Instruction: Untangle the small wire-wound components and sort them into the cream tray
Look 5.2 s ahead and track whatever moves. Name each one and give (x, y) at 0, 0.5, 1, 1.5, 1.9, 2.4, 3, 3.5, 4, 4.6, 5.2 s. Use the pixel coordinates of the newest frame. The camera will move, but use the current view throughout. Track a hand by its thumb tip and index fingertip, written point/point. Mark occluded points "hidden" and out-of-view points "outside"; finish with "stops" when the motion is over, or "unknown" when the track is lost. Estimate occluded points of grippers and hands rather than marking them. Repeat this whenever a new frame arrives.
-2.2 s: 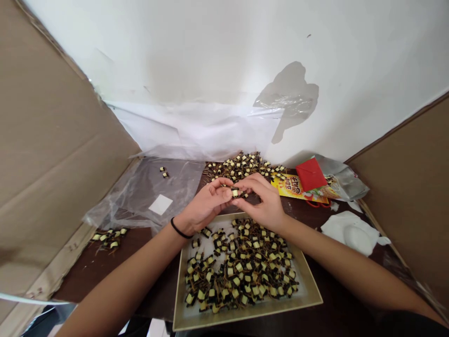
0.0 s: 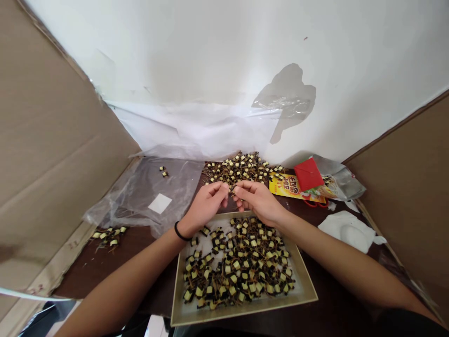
left hand: (230, 183)/(225, 202) (224, 180)/(220, 196) (228, 186)/(224, 197) (227, 184)/(224, 196) (230, 189)/(231, 179) (229, 186)/(236, 188) (228, 188)/(238, 191) (231, 192)/(240, 190) (231, 189)/(238, 189) (233, 189)/(237, 191) (232, 189)/(236, 184)
right hand: (231, 189)/(233, 195) (227, 200)/(228, 201) (228, 197)/(228, 199) (227, 194)/(230, 197) (231, 190)/(232, 196) (232, 198)/(235, 197) (231, 200)/(236, 202) (234, 198)/(237, 205) (230, 199)/(238, 189) (231, 203)/(234, 192) (234, 195)/(237, 181)

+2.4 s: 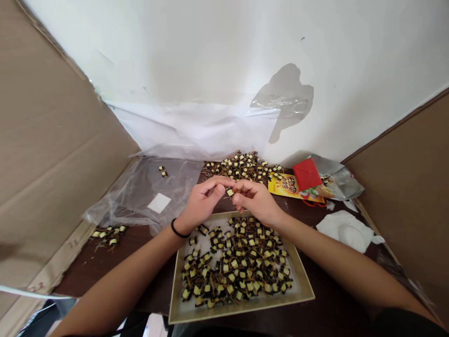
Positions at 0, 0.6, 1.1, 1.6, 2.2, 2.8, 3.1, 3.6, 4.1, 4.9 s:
left hand: (227, 185)/(234, 187) (226, 187)/(236, 191) (228, 191)/(237, 190) (229, 188)/(236, 188) (231, 188)/(235, 191) (229, 188)/(234, 184) (224, 184)/(227, 185) (226, 187)/(228, 190) (223, 185)/(226, 186) (229, 185)/(225, 196)
right hand: (229, 197)/(233, 197) (228, 199)/(234, 202) (231, 197)/(235, 204) (228, 198)/(236, 188) (228, 202)/(231, 191) (232, 195)/(235, 181) (233, 194)/(234, 186) (233, 194)/(233, 190) (232, 192)/(234, 189) (229, 193)/(232, 192)

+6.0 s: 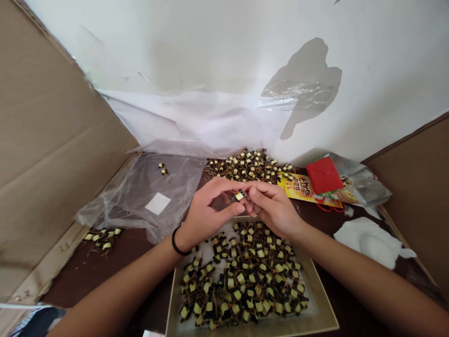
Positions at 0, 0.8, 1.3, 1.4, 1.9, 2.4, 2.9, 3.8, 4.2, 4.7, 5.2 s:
small yellow and black wire-wound component: (239, 197) (233, 191) (198, 164) (180, 166) (176, 170) (173, 175) stops
small yellow and black wire-wound component: hidden hidden hidden hidden hidden hidden (234, 231) (245, 221) stops
left hand: (246, 207)/(249, 187) (244, 200)/(235, 187) (204, 168)/(199, 163) (190, 169)/(185, 165) (169, 187)/(171, 190) (211, 194)/(213, 199) (232, 201)/(235, 209) (246, 232)/(248, 215) (246, 229)/(247, 215) (246, 229)/(246, 215) (248, 234)/(246, 218)
right hand: (248, 190)/(239, 195) (239, 194)/(243, 204) (232, 211)/(235, 221) (231, 214)/(234, 222) (228, 219)/(230, 224) (202, 245)/(208, 238) (232, 226)/(230, 234) (252, 210)/(242, 224) (247, 201)/(242, 222) (245, 208)/(243, 223) (244, 211)/(240, 223)

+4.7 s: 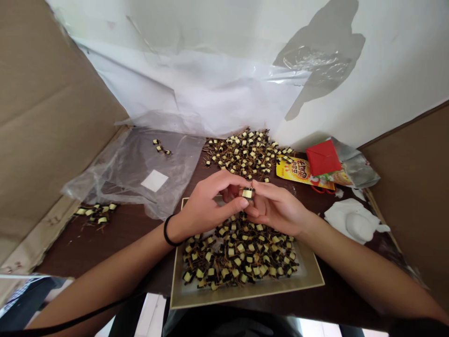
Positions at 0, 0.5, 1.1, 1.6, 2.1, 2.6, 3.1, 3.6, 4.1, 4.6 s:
small yellow and black wire-wound component: (248, 194) (246, 196) (248, 197) (246, 190) (246, 190) (227, 166) (219, 162) (219, 165) (224, 169) (225, 171)
left hand: (250, 203)/(250, 190) (252, 206)/(250, 192) (250, 202)/(252, 184) (250, 199)/(251, 186) (250, 199)/(251, 187) (226, 166)/(228, 164) (219, 160)/(218, 165) (221, 164)/(220, 165) (226, 170)/(225, 169) (226, 170)/(226, 170)
right hand: (251, 182)/(247, 198) (250, 184)/(243, 197) (253, 193)/(242, 197) (251, 176)/(242, 197) (251, 177)/(245, 199) (236, 197)/(230, 205) (225, 213)/(222, 215) (251, 196)/(235, 183) (250, 205)/(239, 182) (246, 203)/(243, 185)

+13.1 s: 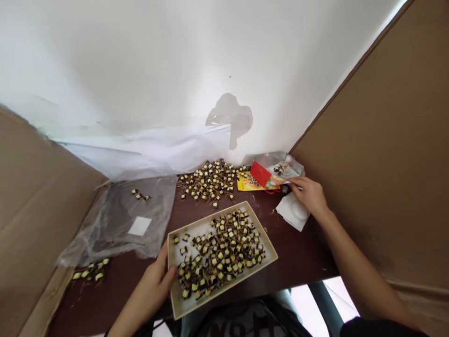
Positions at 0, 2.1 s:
cream tray of components: (218, 256) (299, 200)
silver foil bag: (281, 170) (320, 165)
red envelope: (260, 174) (282, 174)
left hand: (174, 261)/(177, 239) (284, 143)/(282, 144)
right hand: (289, 182)/(284, 180) (335, 183)/(319, 181)

